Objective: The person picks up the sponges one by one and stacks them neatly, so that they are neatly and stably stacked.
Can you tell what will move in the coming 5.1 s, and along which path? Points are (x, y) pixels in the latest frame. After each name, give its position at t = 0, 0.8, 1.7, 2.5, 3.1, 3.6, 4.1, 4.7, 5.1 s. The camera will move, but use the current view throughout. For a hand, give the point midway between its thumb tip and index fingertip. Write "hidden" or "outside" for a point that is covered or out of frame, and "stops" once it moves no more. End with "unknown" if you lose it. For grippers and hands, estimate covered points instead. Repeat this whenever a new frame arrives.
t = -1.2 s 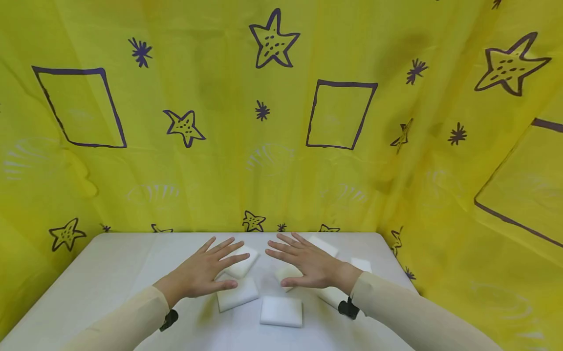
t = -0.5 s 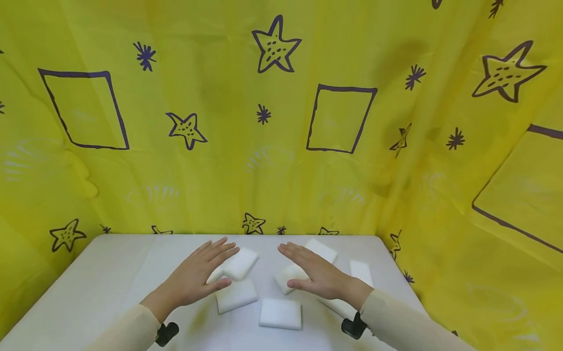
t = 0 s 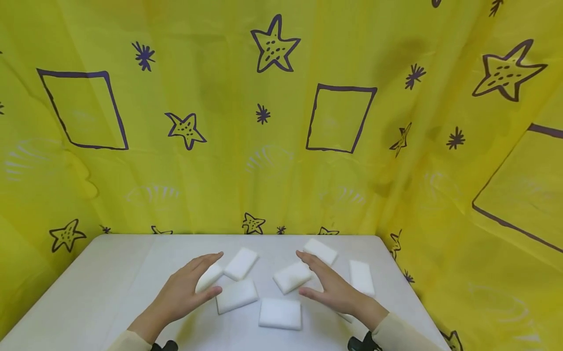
left hand: (225, 272) (223, 285) (227, 292) (230, 294) (229, 298) (229, 300) (229, 301) (227, 301) (225, 304)
right hand: (301, 271) (310, 284) (304, 303) (300, 308) (297, 312) stops

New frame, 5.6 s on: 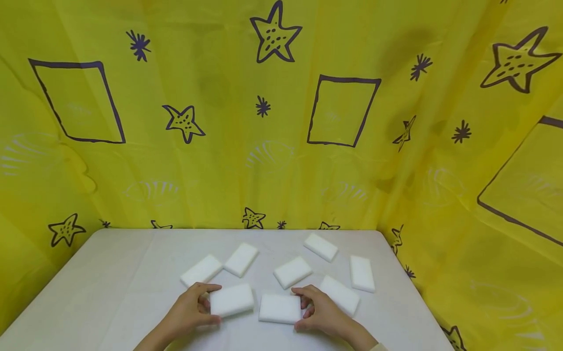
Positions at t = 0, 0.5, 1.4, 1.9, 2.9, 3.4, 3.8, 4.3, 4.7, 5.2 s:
white rectangular sponge: (231, 300) (236, 310) (240, 324) (240, 329) (235, 329) stops
left hand: (224, 306) (229, 315) (232, 328) (232, 330) (227, 330) stops

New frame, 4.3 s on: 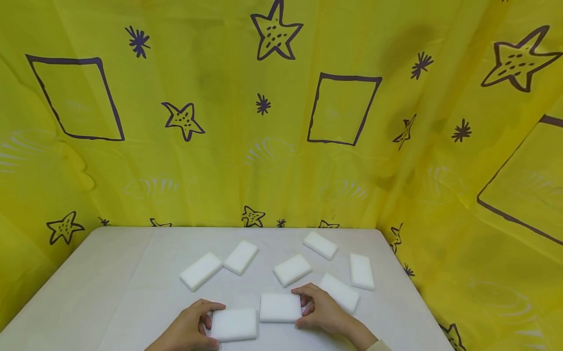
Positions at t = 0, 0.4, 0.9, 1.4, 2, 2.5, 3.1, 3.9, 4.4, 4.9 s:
white rectangular sponge: (281, 307) (280, 309) (279, 311) (278, 311) (279, 313) (278, 309) (274, 310) (273, 310) (269, 312) (265, 312)
right hand: (297, 309) (297, 310) (296, 313) (294, 312) (295, 313) (296, 311) (291, 312) (290, 312) (287, 313) (283, 313)

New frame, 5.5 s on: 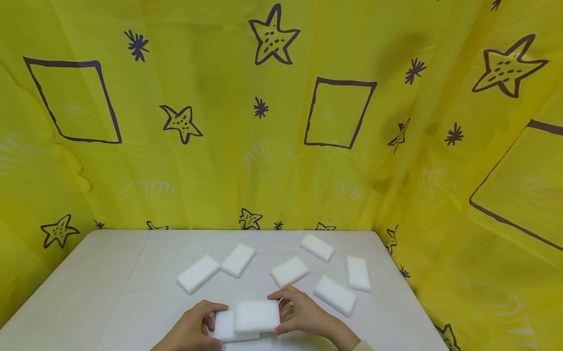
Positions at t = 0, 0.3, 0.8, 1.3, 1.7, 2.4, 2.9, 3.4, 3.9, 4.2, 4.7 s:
white rectangular sponge: (234, 327) (230, 327) (224, 327) (220, 327) (219, 327) (217, 330) (236, 340) stops
white rectangular sponge: (257, 316) (255, 317) (250, 319) (248, 320) (245, 320) (241, 322) stops
right hand: (274, 317) (272, 318) (268, 319) (266, 320) (263, 320) (259, 321) stops

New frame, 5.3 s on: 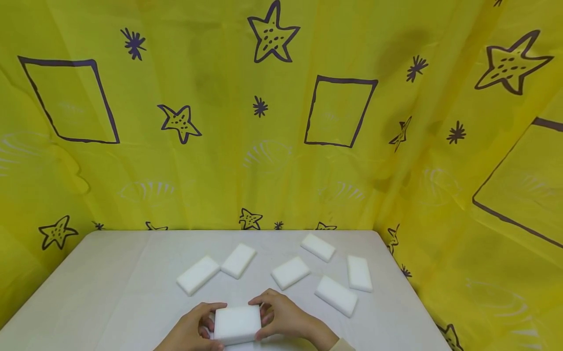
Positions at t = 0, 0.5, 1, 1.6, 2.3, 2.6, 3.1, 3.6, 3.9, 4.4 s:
right hand: (256, 322) (256, 322) (255, 322) (256, 322) (269, 306) (288, 295) (326, 283) (346, 288) (347, 292) (346, 297)

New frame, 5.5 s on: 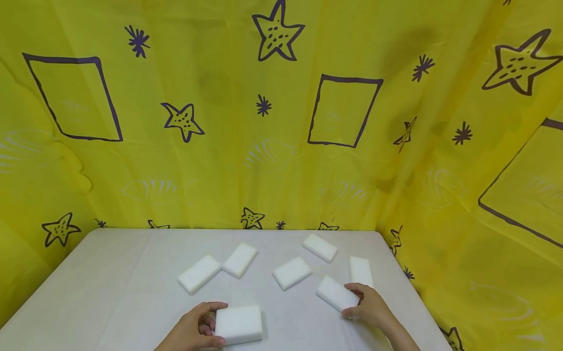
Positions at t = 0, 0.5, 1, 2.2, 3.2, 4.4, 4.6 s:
white rectangular sponge: (338, 294) (338, 295) (336, 295) (330, 297) (320, 297) (307, 292) (302, 291)
right hand: (348, 302) (347, 302) (345, 301) (340, 303) (330, 303) (317, 297) (313, 296)

